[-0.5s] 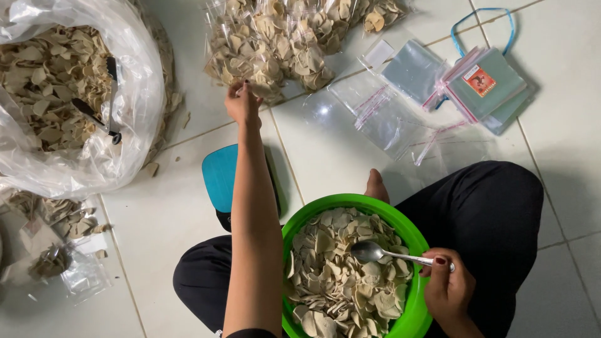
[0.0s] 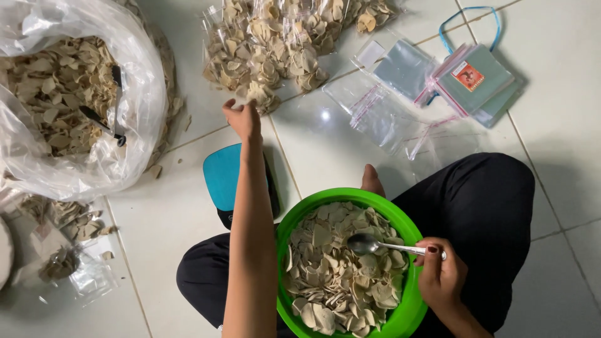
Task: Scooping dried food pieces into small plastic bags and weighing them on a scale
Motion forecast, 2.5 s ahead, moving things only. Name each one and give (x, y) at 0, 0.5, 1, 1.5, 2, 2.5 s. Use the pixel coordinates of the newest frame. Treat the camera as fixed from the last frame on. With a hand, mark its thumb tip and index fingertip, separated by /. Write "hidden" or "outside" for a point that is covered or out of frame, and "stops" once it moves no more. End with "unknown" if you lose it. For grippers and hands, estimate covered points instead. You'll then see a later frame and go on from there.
metal spoon: (385, 246) (387, 249) (391, 247) (391, 253) (394, 261) (403, 268)
small empty clear plastic bag: (374, 117) (374, 117) (381, 125) (385, 118) (302, 199) (316, 231)
left hand: (251, 105)/(236, 101) (396, 133)/(378, 121) (386, 152)/(378, 146) (380, 140)/(371, 129) (319, 263)/(302, 237) (319, 292)/(304, 268)
right hand: (433, 246)/(421, 245) (431, 251)/(416, 249) (433, 247)/(415, 250) (435, 256)/(419, 254) (451, 260)/(430, 255) (494, 307)/(465, 280)

